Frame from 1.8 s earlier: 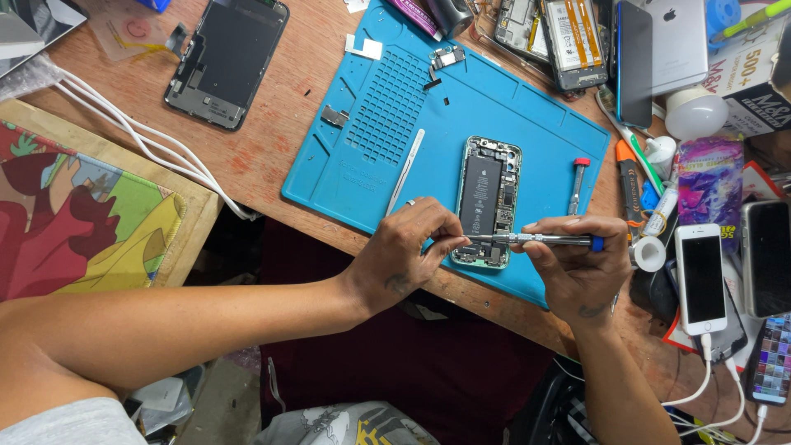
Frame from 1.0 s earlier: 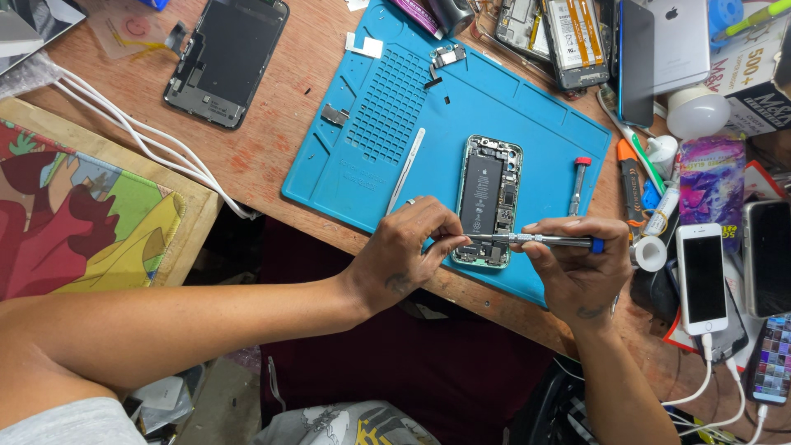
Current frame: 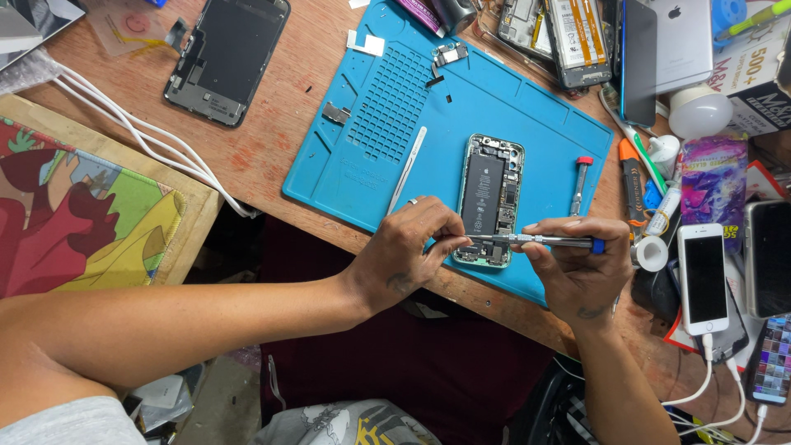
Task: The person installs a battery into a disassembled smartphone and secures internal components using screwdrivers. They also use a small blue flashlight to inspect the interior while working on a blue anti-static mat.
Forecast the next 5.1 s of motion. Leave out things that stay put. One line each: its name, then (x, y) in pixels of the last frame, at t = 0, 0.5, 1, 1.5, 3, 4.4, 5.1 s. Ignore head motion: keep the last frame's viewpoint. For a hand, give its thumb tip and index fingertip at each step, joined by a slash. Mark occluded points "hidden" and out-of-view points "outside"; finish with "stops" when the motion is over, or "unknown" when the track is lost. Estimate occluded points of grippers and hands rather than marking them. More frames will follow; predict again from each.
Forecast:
silver screwdriver with blue cap: (535, 240) (592, 236) (578, 227) (584, 229) (574, 236) (559, 224) (562, 224)
left hand: (469, 245)/(456, 240) (472, 264)/(470, 232) (484, 265)/(504, 212) (476, 257)/(501, 219) (476, 250)/(501, 215) stops
right hand: (533, 244)/(570, 225) (585, 233)/(634, 223) (563, 223)/(611, 207) (569, 227)/(617, 212) (554, 232)/(600, 218) (538, 218)/(581, 194) (538, 217)/(585, 195)

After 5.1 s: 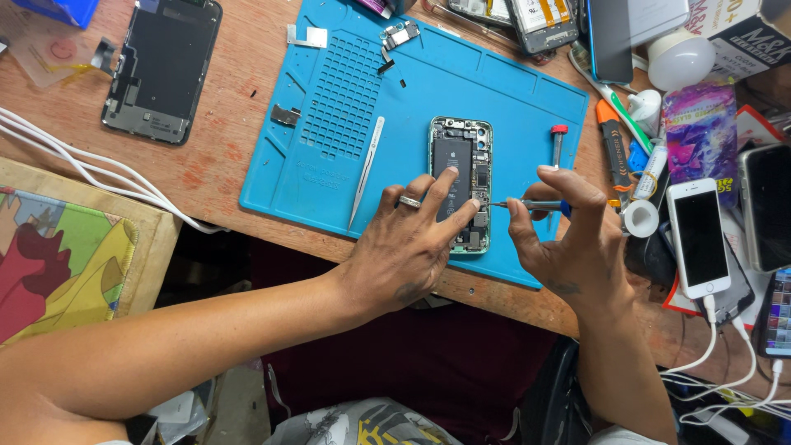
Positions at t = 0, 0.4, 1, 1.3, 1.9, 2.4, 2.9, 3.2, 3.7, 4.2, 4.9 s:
silver screwdriver with blue cap: (533, 205) (530, 207) (504, 155) (343, 88) (321, 74) (547, 126) (536, 191) (526, 195) stops
left hand: (446, 241)/(470, 203) (443, 244)/(470, 205) (446, 255)/(463, 202) (452, 253)/(456, 212) (454, 258)/(453, 223) (458, 250)/(447, 220) (445, 211)/(434, 193) (444, 213)/(437, 200) (443, 211)/(436, 207) stops
right hand: (509, 200)/(550, 172) (505, 206)/(547, 174) (463, 158)/(520, 116) (341, 99)/(345, 40) (318, 82)/(314, 21) (520, 129)/(592, 84) (520, 194)/(591, 156) (510, 202)/(574, 159) (505, 206)/(566, 162) (502, 208)/(562, 161) (505, 206)/(567, 154)

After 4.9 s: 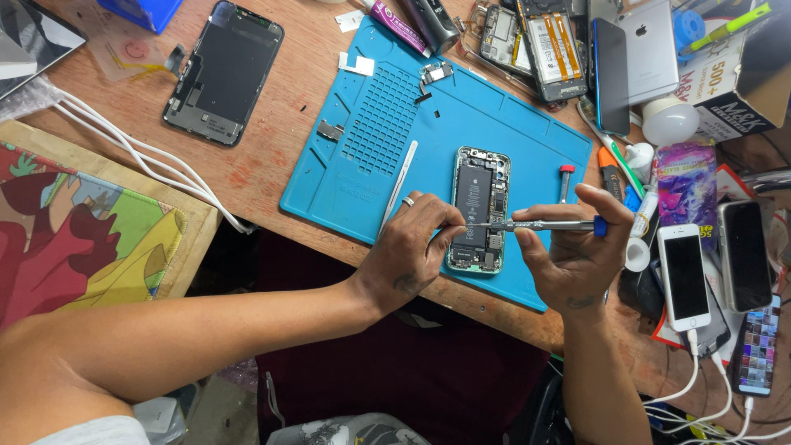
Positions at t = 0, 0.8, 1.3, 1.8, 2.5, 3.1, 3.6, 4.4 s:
right hand: (521, 230)/(583, 188) (524, 229)/(587, 189) (523, 230)/(582, 193) (523, 227)/(576, 190) (527, 232)/(586, 199) (522, 235)/(580, 200) (518, 238)/(579, 204) (514, 244)/(575, 209)

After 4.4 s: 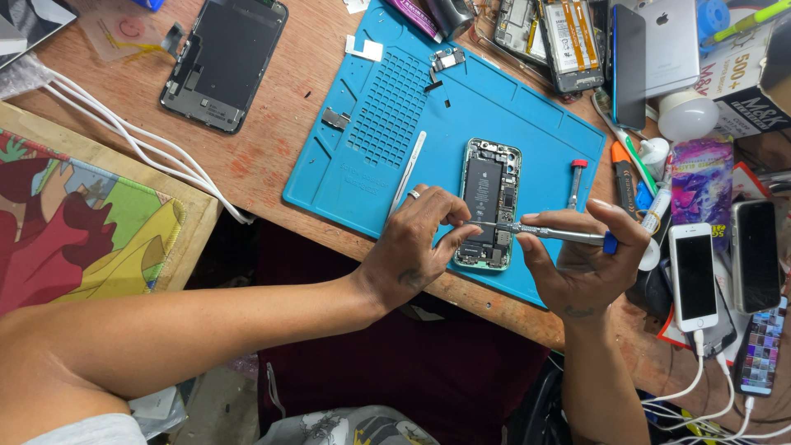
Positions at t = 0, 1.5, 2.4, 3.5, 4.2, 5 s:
silver screwdriver with blue cap: (545, 232) (564, 214) (553, 210) (553, 215) (387, 98) (391, 94)
left hand: (477, 234)/(464, 222) (466, 237)/(474, 214) (464, 236)/(474, 213) (462, 241)/(470, 218) (454, 254)/(462, 223) (456, 252)/(463, 223)
right hand: (524, 240)/(590, 206) (536, 214)/(590, 179) (533, 207)/(570, 181) (529, 208)/(577, 178) (379, 105)/(396, 75) (384, 101)/(402, 71)

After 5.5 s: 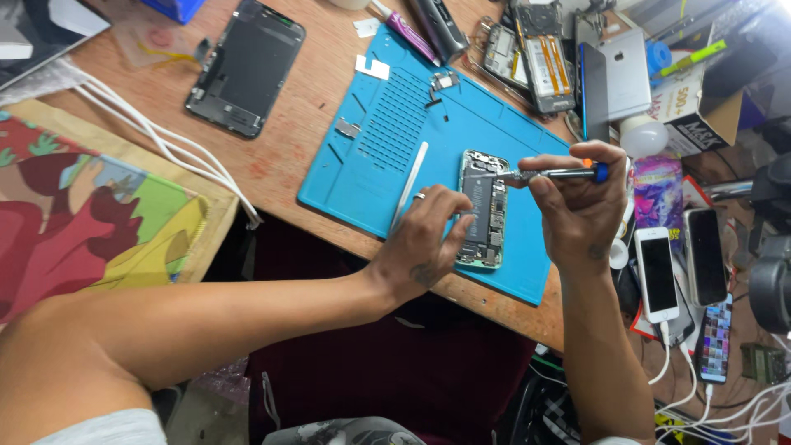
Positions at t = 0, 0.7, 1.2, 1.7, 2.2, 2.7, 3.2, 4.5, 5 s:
silver screwdriver with blue cap: (544, 174) (538, 203) (574, 212) (566, 212) (565, 211) (543, 232) (543, 221) (549, 223) (540, 207)
left hand: (472, 219)/(467, 211) (474, 221)/(471, 212) (469, 239)/(474, 217) (471, 241)/(474, 219) (471, 242)/(474, 220) (469, 243)/(474, 219) (468, 242)/(472, 219) (468, 243)/(472, 220) (461, 262)/(469, 222)
right hand: (536, 178)/(574, 150) (538, 211)/(570, 174) (560, 211)/(600, 185) (550, 211)/(583, 181) (548, 212)/(580, 182) (523, 233)/(549, 211) (521, 218)/(546, 196) (529, 215)/(561, 199) (523, 207)/(540, 199)

